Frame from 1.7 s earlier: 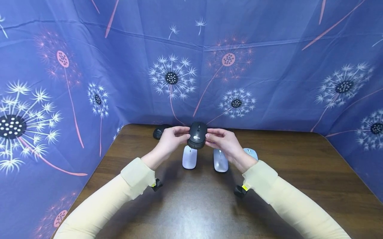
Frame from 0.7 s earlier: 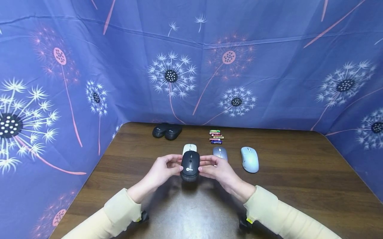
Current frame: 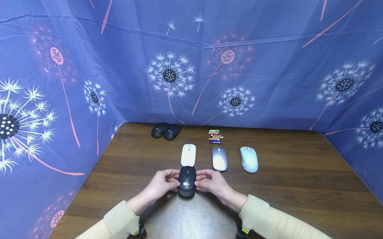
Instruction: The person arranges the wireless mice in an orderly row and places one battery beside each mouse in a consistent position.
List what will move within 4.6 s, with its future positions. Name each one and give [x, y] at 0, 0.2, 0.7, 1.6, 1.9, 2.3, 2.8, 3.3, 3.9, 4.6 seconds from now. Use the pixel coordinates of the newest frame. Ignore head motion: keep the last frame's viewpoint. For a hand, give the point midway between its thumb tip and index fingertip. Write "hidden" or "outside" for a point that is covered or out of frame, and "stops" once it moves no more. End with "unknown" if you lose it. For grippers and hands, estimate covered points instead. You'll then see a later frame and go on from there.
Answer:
left hand: [184, 180] [182, 183] [182, 185] [182, 185] [181, 184] [179, 173] [175, 149] [175, 129] [175, 122] [175, 126]
right hand: [199, 181] [198, 183] [196, 184] [197, 183] [199, 182] [202, 171] [199, 150] [194, 131] [188, 127] [189, 129]

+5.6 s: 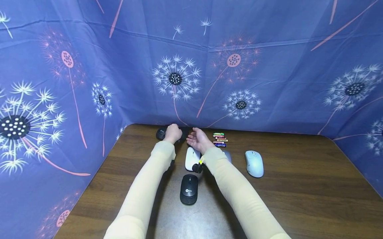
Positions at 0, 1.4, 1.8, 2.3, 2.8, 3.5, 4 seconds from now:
black wireless mouse: [183, 134] [185, 135] [187, 134] [190, 129] [195, 127] [204, 131] [210, 143]
left hand: [181, 130] [183, 129] [184, 127] [188, 124] [192, 122] [200, 127] [207, 139]
right hand: [194, 131] [197, 130] [197, 128] [200, 126] [207, 123] [217, 127] [224, 139]

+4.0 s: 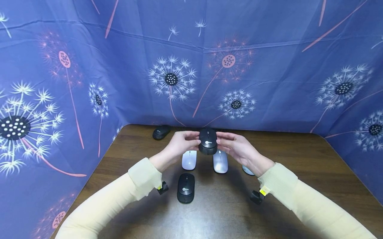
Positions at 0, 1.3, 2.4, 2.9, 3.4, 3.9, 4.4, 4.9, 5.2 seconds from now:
black wireless mouse: [208, 141] [221, 183] [223, 192] stops
left hand: [204, 138] [216, 181] [219, 190] [220, 192] [220, 192] [218, 193] [216, 186] [203, 168] [194, 158]
right hand: [221, 138] [233, 179] [235, 189] [234, 188] [234, 188] [236, 187] [238, 179] [231, 166] [223, 157]

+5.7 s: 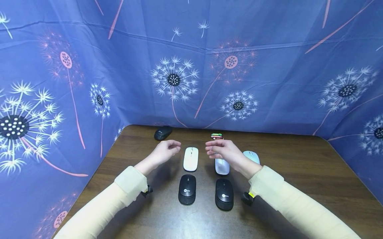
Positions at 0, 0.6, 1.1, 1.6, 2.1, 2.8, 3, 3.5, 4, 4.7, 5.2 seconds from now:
black wireless mouse: [163, 133] [163, 133] [163, 133] [163, 133] [165, 132] [167, 133] [168, 135] [170, 138] [170, 139] [172, 135] [179, 133]
left hand: [183, 147] [169, 135] [160, 128] [157, 127] [161, 127] [164, 131] [166, 133] [168, 136] [169, 138] [171, 134] [178, 131]
right hand: [212, 147] [198, 136] [189, 132] [185, 132] [180, 137] [178, 140] [178, 140] [177, 141] [180, 141] [182, 136] [188, 132]

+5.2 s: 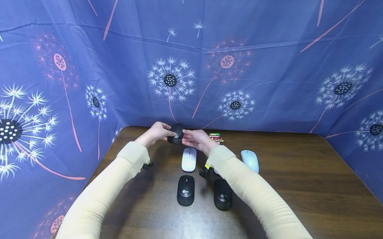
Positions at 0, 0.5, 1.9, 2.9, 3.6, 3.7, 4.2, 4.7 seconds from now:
black wireless mouse: [176, 133] [183, 131] [226, 142] [251, 170] [257, 187] [257, 188] [258, 193] [258, 195]
left hand: [175, 132] [182, 129] [220, 142] [246, 173] [252, 192] [253, 193] [256, 199] [257, 199]
right hand: [186, 132] [193, 130] [239, 139] [267, 170] [271, 187] [271, 188] [270, 193] [270, 194]

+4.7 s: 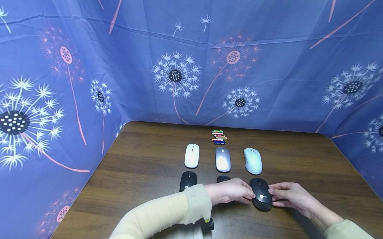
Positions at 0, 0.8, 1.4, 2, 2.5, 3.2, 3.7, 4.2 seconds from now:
left hand: [260, 198] [260, 197] [253, 184] [224, 151] [217, 141] stops
right hand: [273, 193] [273, 194] [273, 183] [260, 155] [245, 140] [234, 138] stops

